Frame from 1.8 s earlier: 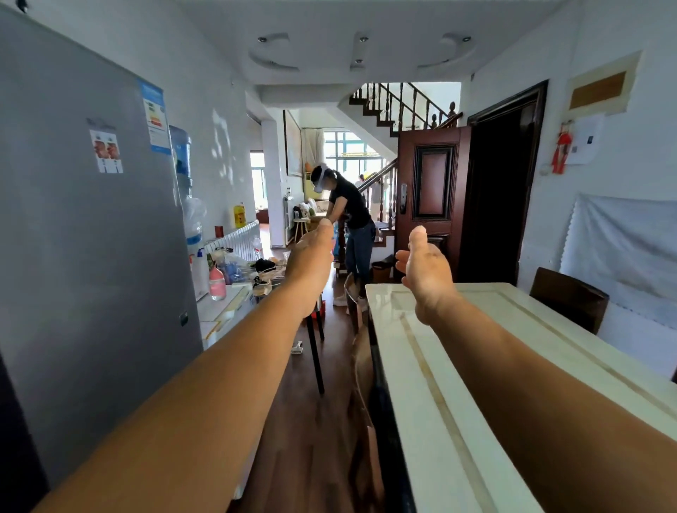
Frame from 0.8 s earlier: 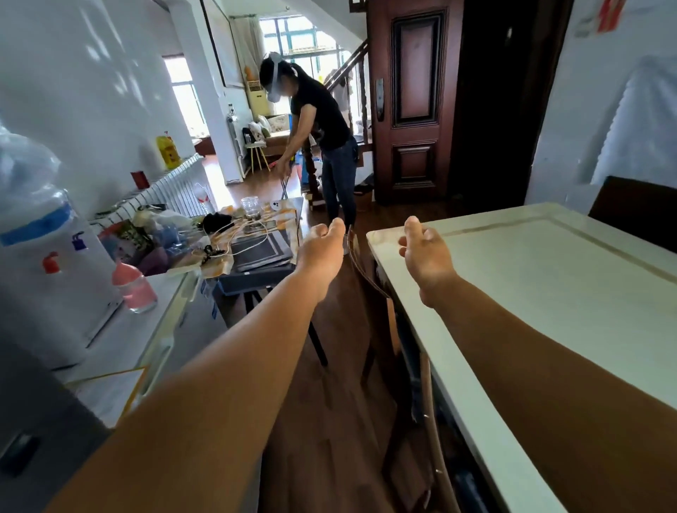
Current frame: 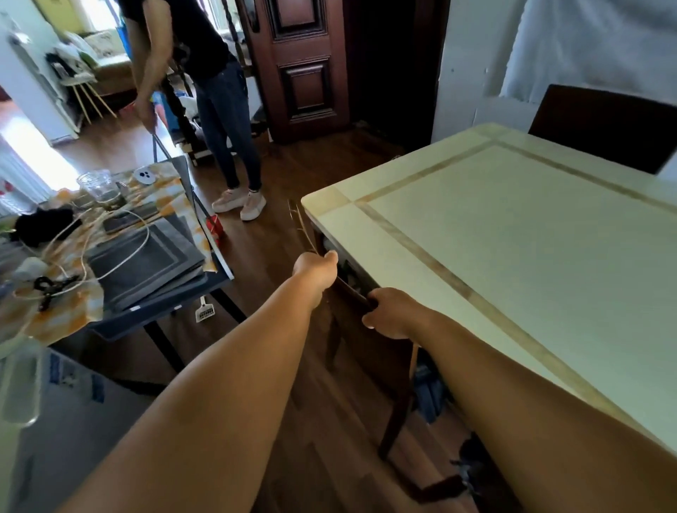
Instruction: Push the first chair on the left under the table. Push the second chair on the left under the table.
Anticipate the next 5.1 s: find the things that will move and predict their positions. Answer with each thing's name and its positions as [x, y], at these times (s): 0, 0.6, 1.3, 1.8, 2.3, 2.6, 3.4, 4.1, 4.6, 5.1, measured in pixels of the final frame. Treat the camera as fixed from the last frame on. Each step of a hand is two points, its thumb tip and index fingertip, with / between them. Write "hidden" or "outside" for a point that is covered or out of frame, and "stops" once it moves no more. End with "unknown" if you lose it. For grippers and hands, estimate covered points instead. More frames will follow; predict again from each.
wooden chair with blue cushion: [370, 341] [360, 337] [310, 348] [270, 378] [250, 394] [254, 407] stops
wooden chair with blue cushion: [481, 478] [481, 478] [481, 478] [481, 478] [481, 478] [481, 478] [481, 478] outside outside outside
left hand: [330, 250]/[321, 267] [326, 276]/[319, 267] [213, 317]/[219, 312] [108, 366]/[110, 349] [53, 399]/[59, 381] [41, 378]/outside outside outside outside outside
right hand: [366, 319]/[364, 303] [368, 321]/[369, 324] [228, 391]/[239, 395] [94, 472]/[103, 469] outside/[52, 512] outside/[91, 460] outside/[303, 506] outside outside outside

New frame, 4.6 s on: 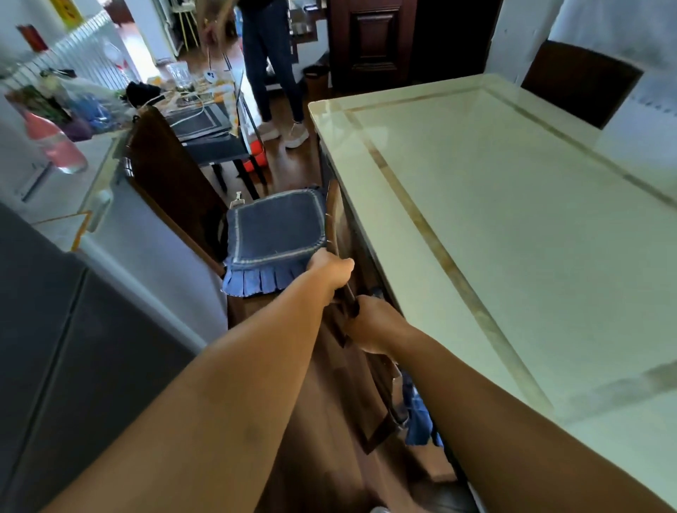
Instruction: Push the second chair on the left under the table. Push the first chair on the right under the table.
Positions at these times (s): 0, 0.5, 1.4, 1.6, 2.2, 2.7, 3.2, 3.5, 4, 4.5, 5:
wooden chair with blue cushion: [381, 365] [358, 372] [271, 378] [267, 380] [283, 406] [283, 406] [283, 406] [283, 406] hidden hidden hidden
left hand: [349, 260]/[342, 262] [312, 273]/[314, 266] [105, 336]/[115, 325] [88, 341]/[95, 328] [79, 286]/[60, 287] [276, 246]/[291, 263] outside outside outside outside outside
right hand: [342, 318]/[342, 320] [313, 323]/[318, 323] [84, 422]/[98, 401] [66, 425]/[85, 405] [149, 333]/[171, 338] [407, 285]/[395, 298] outside outside unknown

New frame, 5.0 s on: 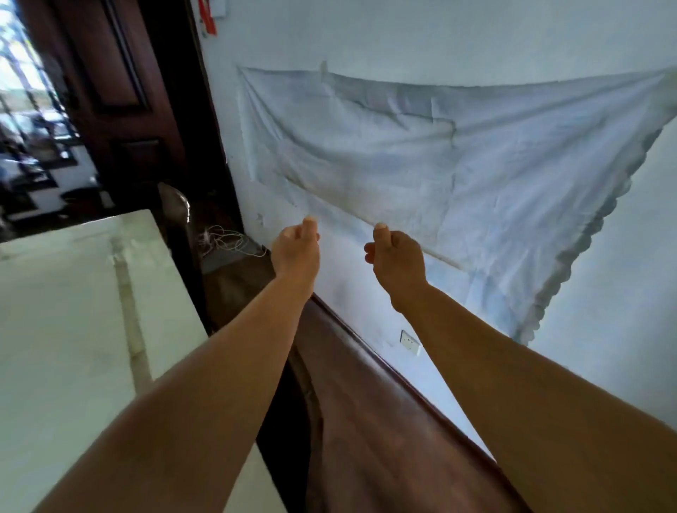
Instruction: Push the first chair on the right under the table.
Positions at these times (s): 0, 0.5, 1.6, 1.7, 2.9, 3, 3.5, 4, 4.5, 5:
wooden chair with blue cushion: [182, 243] [182, 243] [201, 260] [202, 264] [204, 252] [212, 253] [248, 251] [264, 249] [268, 262] [268, 262]
left hand: [310, 220]/[324, 238] [295, 184]/[307, 200] [196, 197]/[175, 213] [203, 209]/[185, 218] [230, 209]/[229, 212] [239, 205]/[239, 209] [285, 193]/[284, 194] [303, 189]/[301, 192] [302, 176]/[292, 184] [305, 170]/[299, 183]
right hand: [380, 223]/[365, 250] [354, 181]/[350, 196] [199, 175]/[200, 187] [191, 182]/[193, 193] [214, 199]/[212, 198] [224, 196]/[222, 196] [268, 184]/[267, 183] [287, 181]/[285, 180] [305, 156]/[305, 162] [329, 154]/[327, 166]

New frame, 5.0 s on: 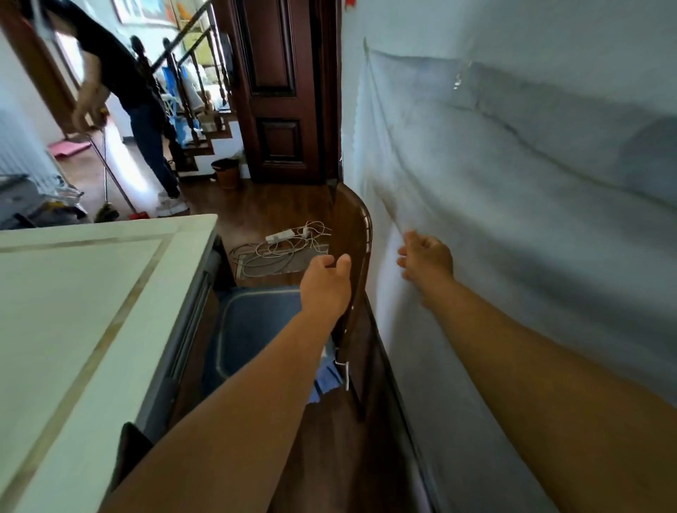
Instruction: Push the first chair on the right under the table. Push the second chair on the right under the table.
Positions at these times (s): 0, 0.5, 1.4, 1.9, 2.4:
wooden chair with blue cushion: [129, 453] [129, 453] outside outside outside
left hand: [344, 255]/[336, 268] [301, 406]/[281, 393] outside outside outside
right hand: [406, 229]/[399, 244] [383, 360]/[369, 380] outside outside outside

